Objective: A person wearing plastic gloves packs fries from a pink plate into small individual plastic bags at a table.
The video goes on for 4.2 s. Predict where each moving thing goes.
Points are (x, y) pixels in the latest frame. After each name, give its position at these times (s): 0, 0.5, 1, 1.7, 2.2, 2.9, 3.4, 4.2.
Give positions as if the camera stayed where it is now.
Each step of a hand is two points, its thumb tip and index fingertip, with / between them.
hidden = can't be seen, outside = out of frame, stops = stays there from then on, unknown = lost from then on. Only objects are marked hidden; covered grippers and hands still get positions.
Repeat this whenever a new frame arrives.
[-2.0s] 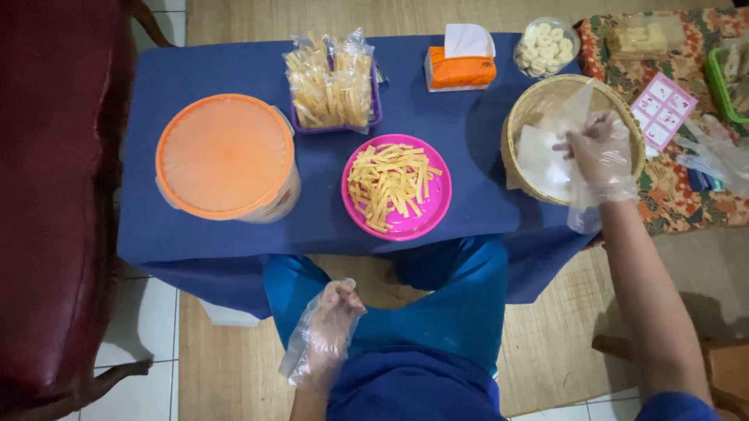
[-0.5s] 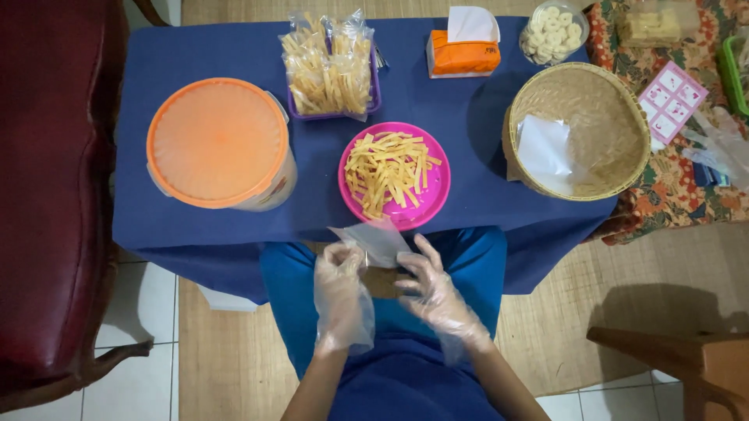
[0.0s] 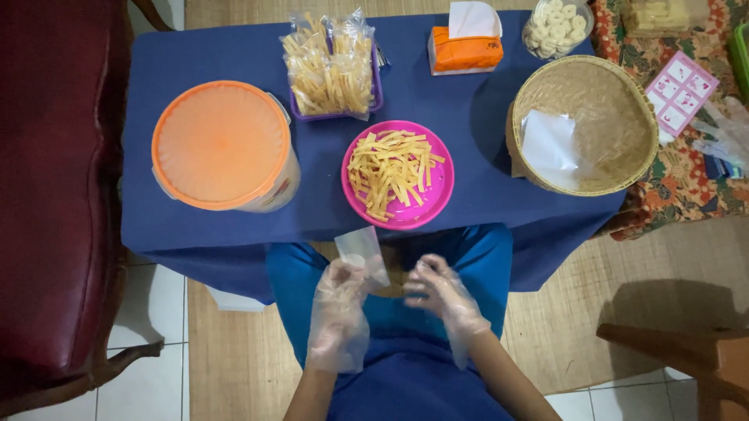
small clear plastic bag: (362, 254) (380, 253) (385, 252) (410, 245) (411, 249) (407, 244) (417, 244) (408, 258)
left hand: (366, 271)/(359, 267) (355, 285)/(351, 289) (354, 282)/(349, 286) (398, 255)/(387, 233) (403, 255)/(393, 242) (397, 261)/(390, 243) (408, 267)/(394, 246) (396, 272)/(394, 255)
right hand: (418, 266)/(418, 260) (422, 254)/(415, 240) (439, 238)/(438, 236) (399, 254)/(415, 250) (395, 271)/(406, 273) (404, 272)/(406, 262) (411, 261)/(417, 264) (409, 269)/(415, 261)

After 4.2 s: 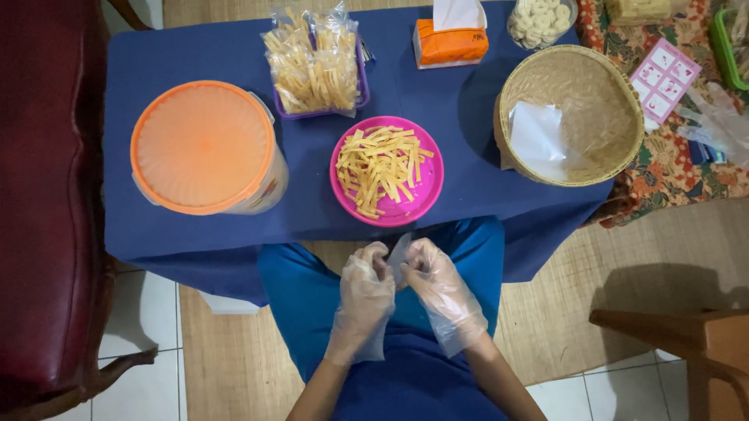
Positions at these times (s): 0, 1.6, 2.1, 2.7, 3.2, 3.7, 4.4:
small clear plastic bag: (399, 255) (377, 244) (382, 249) (397, 238) (393, 242) (396, 244) (392, 257)
left hand: (388, 269)/(385, 253) (410, 282)/(411, 288) (413, 291)/(415, 290) (377, 275)/(372, 245) (380, 250)/(372, 245) (366, 248)/(370, 219) (381, 250)/(373, 232)
right hand: (401, 266)/(407, 258) (421, 276)/(401, 264) (432, 271)/(410, 262) (472, 265)/(419, 235) (463, 274)/(412, 247) (467, 272)/(413, 247) (446, 273)/(407, 259)

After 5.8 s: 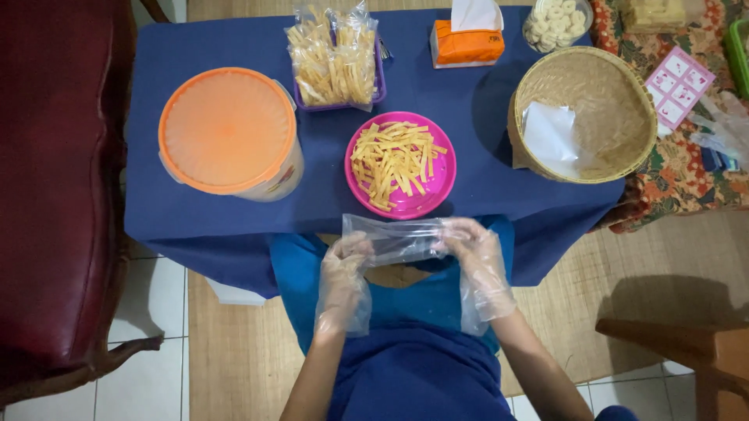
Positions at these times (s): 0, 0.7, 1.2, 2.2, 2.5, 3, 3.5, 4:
small clear plastic bag: (396, 240) (383, 241) (383, 257) (367, 277) (371, 278) (371, 267) (387, 248) (410, 239)
left hand: (371, 246)/(362, 236) (356, 243)/(347, 247) (351, 261)/(343, 272) (344, 278)/(344, 263) (347, 283)/(342, 290) (351, 283)/(343, 280) (343, 263)/(325, 230) (415, 244)/(406, 241)
right hand: (437, 238)/(440, 222) (426, 270)/(445, 193) (436, 276)/(448, 204) (407, 290)/(400, 271) (403, 280)/(405, 269) (405, 257)/(408, 248) (428, 231)/(428, 231) (430, 236)/(432, 227)

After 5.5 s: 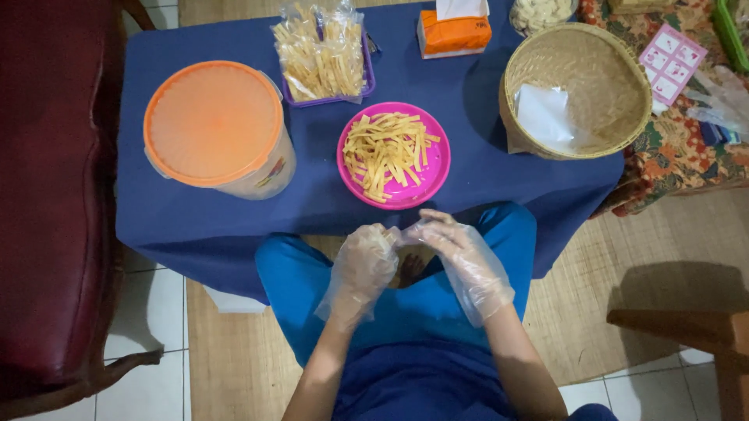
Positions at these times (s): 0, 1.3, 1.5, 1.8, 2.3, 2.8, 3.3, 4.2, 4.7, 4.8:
small clear plastic bag: (404, 240) (416, 230) (406, 241) (406, 233) (410, 242) (410, 248) (403, 251) (382, 254) (375, 256) (372, 256)
left hand: (386, 232)/(388, 250) (395, 255)/(380, 225) (386, 252)/(370, 229) (412, 244)/(415, 213) (404, 233)/(403, 220) (402, 238)/(399, 241) (395, 237)/(394, 242) (380, 258)/(369, 231) (369, 258)/(360, 235) (366, 259)/(357, 236)
right hand: (420, 232)/(417, 236) (430, 224)/(433, 227) (423, 230)/(428, 229) (405, 235)/(408, 230) (410, 238)/(407, 236) (414, 234)/(402, 240) (416, 236)/(425, 250) (413, 229)/(405, 247) (410, 174)/(421, 177) (412, 174)/(420, 176)

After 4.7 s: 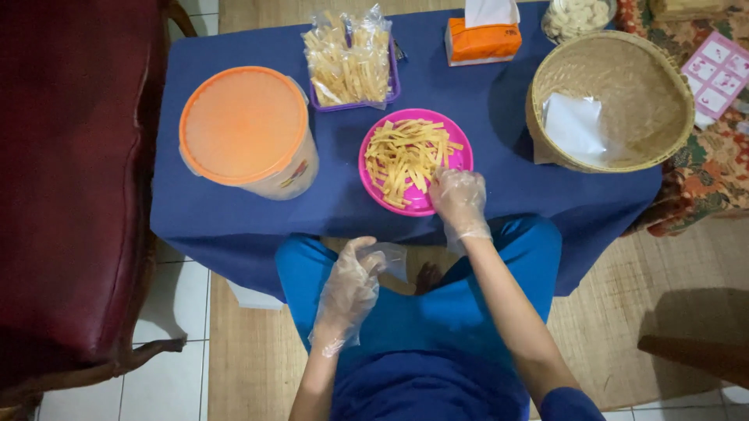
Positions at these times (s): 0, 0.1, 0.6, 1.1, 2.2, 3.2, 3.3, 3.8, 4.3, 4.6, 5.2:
small clear plastic bag: (387, 260) (384, 260) (390, 245) (425, 244) (427, 233) (414, 240) (418, 242) (420, 239) (420, 239) (423, 237) (411, 232)
yellow fry stick: hidden hidden (449, 180) (435, 244) (422, 256) (394, 259) (404, 263) (412, 255) (408, 253) (407, 253) (389, 258)
left hand: (381, 262)/(374, 238) (379, 263)/(371, 239) (380, 252)/(383, 234) (410, 252)/(418, 241) (402, 256)/(402, 229) (373, 235)/(381, 220) (370, 239)/(385, 224) (392, 239)/(388, 238) (387, 237)/(385, 241) (381, 242)/(380, 244) (360, 230)/(363, 245)
right hand: (429, 180)/(440, 184) (432, 181)/(439, 183) (464, 180)/(476, 174) (436, 243)/(452, 235) (475, 207)/(477, 209) (444, 238)/(453, 242) (451, 232)/(460, 240) (446, 233)/(462, 243) (455, 231)/(463, 242) (445, 231)/(454, 245) (448, 240)/(457, 246)

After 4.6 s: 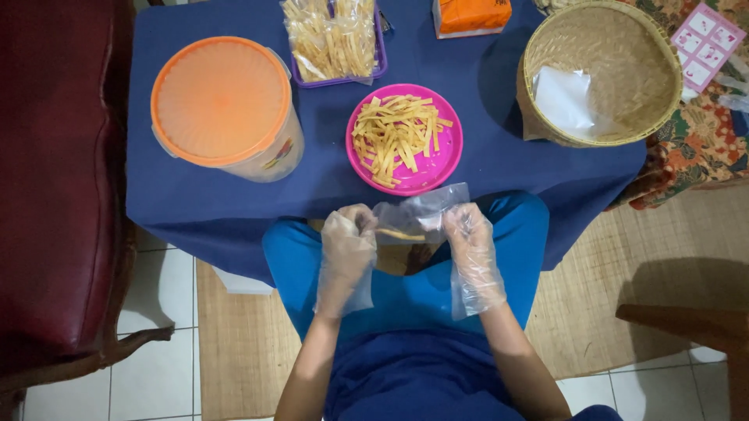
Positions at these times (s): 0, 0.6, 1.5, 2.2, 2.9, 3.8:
small clear plastic bag: (415, 218) (404, 213) (385, 219) (372, 208) (356, 211) (360, 228)
yellow fry stick: (400, 234) (382, 240) (378, 240) (369, 234) (356, 237) (356, 253)
left hand: (373, 224)/(372, 226) (352, 212)/(356, 228) (360, 226)/(355, 230) (359, 223)/(354, 226) (343, 228)/(337, 234) (326, 245)/(314, 238)
right hand: (438, 211)/(448, 224) (442, 220)/(451, 226) (432, 227)/(438, 226) (407, 219)/(429, 219) (443, 167)/(444, 161) (434, 160)/(439, 155)

